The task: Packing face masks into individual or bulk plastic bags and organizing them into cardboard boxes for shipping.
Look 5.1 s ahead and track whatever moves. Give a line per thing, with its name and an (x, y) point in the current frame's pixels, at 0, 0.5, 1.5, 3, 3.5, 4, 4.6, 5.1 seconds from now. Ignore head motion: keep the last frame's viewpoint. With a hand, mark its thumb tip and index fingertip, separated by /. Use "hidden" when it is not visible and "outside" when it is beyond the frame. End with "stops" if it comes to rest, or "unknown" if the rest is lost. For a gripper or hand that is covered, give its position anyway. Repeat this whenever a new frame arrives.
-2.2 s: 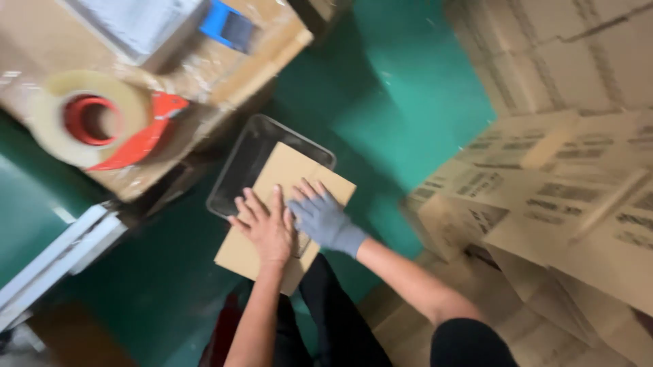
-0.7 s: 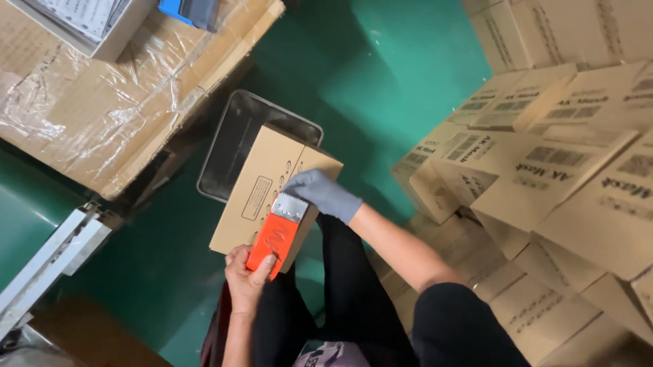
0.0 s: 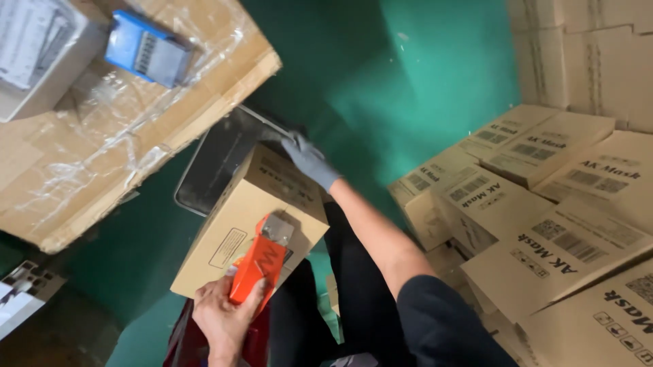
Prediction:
small cardboard box: (250, 229) (240, 254) (245, 232) (244, 249) stops
orange tape dispenser with tape roll: (261, 263) (265, 246) (202, 278) (37, 102) (69, 153) stops
blue stamp: (149, 50) (149, 50) (149, 50) (225, 107) (185, 70) stops
left hand: (263, 280)/(235, 271) (277, 252)/(259, 263) (202, 285)/(189, 276) (113, 153)/(39, 112) outside outside outside outside
right hand: (282, 146)/(288, 137) (216, 205)/(209, 189) (188, 254)/(172, 233) (203, 123)/(219, 92) outside outside outside outside

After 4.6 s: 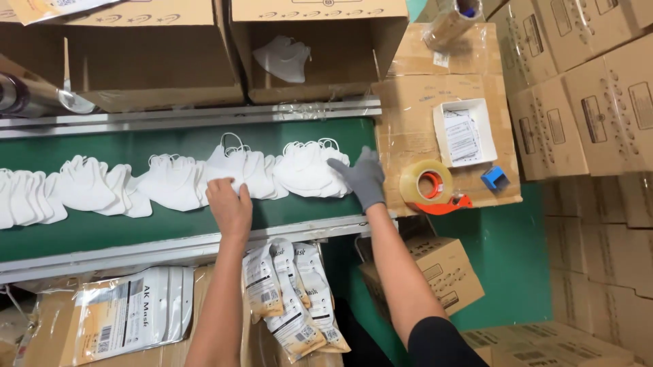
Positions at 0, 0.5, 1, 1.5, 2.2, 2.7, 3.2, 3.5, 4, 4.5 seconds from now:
stack of white masks: (311, 169) (344, 165) (245, 196) (236, 212) (267, 209) (361, 179) (177, 290) (132, 327) (198, 351) hidden
AK Mask plastic bag: (131, 312) (131, 312) (131, 312) (131, 312) (131, 312) (131, 312) (123, 319) (112, 319) (139, 345) (203, 281)
left hand: (247, 186)/(237, 183) (255, 180)/(250, 179) (247, 213)/(226, 183) (227, 233)/(202, 179) (272, 229)/(263, 192) (238, 285)/(233, 282) (149, 312)/(148, 307) (141, 319)/(139, 305) (173, 337)/(170, 337) (187, 348)/(202, 318)
right hand: (321, 166)/(350, 151) (337, 171)/(346, 155) (261, 203)/(262, 163) (258, 222)/(256, 184) (272, 225)/(283, 181) (310, 223)/(318, 199) (194, 287)/(207, 255) (151, 317)/(151, 300) (190, 317)/(194, 293) (211, 298)/(207, 285)

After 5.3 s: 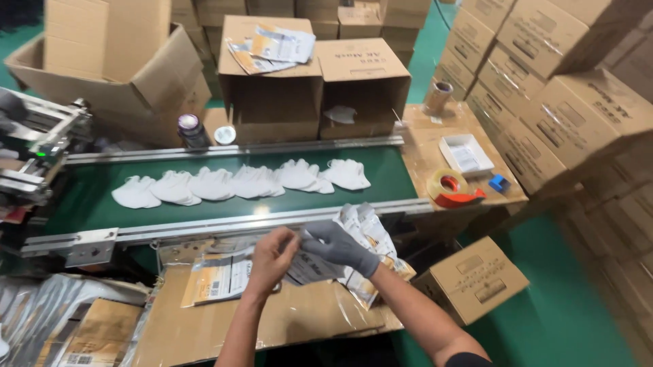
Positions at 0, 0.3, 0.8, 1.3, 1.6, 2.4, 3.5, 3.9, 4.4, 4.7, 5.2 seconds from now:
AK Mask plastic bag: (306, 260) (293, 261) (351, 282) stops
stack of white masks: (346, 174) (346, 174) (346, 174) (319, 156) (331, 154) (285, 169) (255, 183) (265, 197) (276, 207) (268, 227) (251, 248)
AK Mask plastic bag: (218, 278) (218, 278) (218, 278) (218, 278) (218, 278) (218, 278) (218, 278) (218, 278) (235, 281) (236, 277) (221, 267)
left hand: (295, 238)/(292, 238) (270, 238)/(271, 244) (306, 225)/(301, 212) (332, 180)/(325, 171) (331, 181)/(327, 168) (256, 175)/(250, 176) (257, 187)/(240, 181) (272, 199)/(257, 180) (253, 274)/(248, 273) (261, 264)/(254, 262) (257, 261)/(251, 255)
right hand: (300, 249)/(299, 245) (317, 258)/(325, 257) (347, 160)/(363, 161) (324, 157)/(338, 153) (337, 157)/(355, 155) (288, 163)/(297, 160) (264, 191)/(268, 172) (273, 196)/(275, 171) (280, 207)/(284, 198) (277, 224)/(277, 219) (264, 241)/(259, 241)

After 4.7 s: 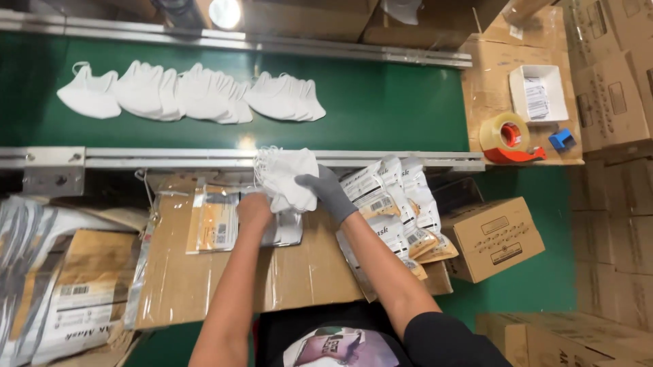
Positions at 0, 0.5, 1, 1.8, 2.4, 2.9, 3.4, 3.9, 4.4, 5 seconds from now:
stack of white masks: (287, 178) (265, 200) (304, 238) hidden hidden hidden hidden hidden hidden hidden
AK Mask plastic bag: (243, 219) (231, 219) (262, 227) (321, 266) (334, 261) (353, 220) (341, 211) stops
stack of white masks: (285, 98) (285, 98) (285, 98) (285, 98) (285, 98) (285, 98) (340, 67) (294, 70) (223, 71) (291, 46)
left hand: (270, 207)/(263, 203) (270, 214)/(265, 206) (293, 211)/(292, 209) (329, 250)/(321, 238) (330, 221)/(320, 220) (367, 246)/(360, 213) (282, 118)/(274, 102) (282, 124)/(276, 116) (289, 143)/(286, 136) (234, 102)/(226, 94)
right hand: (300, 179)/(298, 169) (282, 196)/(274, 191) (295, 216)/(305, 196) (324, 231)/(326, 222) (330, 233)/(335, 232) (353, 153)/(370, 148) (320, 91)/(333, 85) (297, 101)/(326, 91) (225, 86)/(240, 73) (293, 86)/(306, 65)

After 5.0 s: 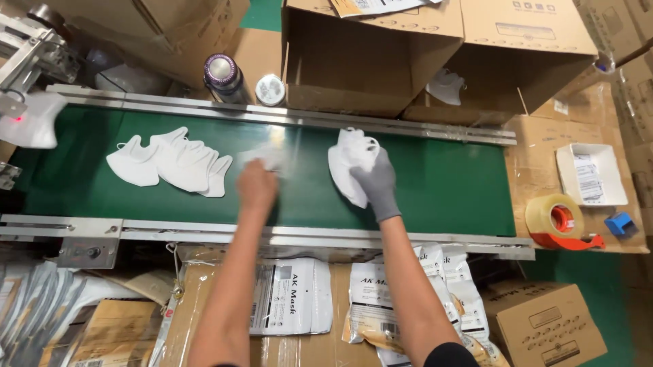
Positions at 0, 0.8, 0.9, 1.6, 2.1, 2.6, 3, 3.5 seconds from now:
stack of white masks: (354, 165) (294, 198) (296, 198) (336, 219) (322, 244) (336, 248) (296, 284) (334, 325)
AK Mask plastic bag: (276, 297) (276, 297) (276, 297) (276, 297) (277, 289) (277, 294) (261, 312) (289, 339)
left hand: (278, 176)/(270, 168) (291, 209)/(276, 190) (292, 223)/(270, 188) (291, 303)/(286, 302) (298, 272)/(298, 269) (305, 283)/(303, 275) (296, 303)/(295, 297) (326, 307)/(322, 306)
right hand: (339, 169)/(352, 148) (308, 222)/(310, 190) (311, 223)/(315, 184) (340, 226)/(346, 206) (336, 255)/(337, 239) (346, 265)/(349, 246) (318, 287)/(313, 279) (328, 314)/(338, 294)

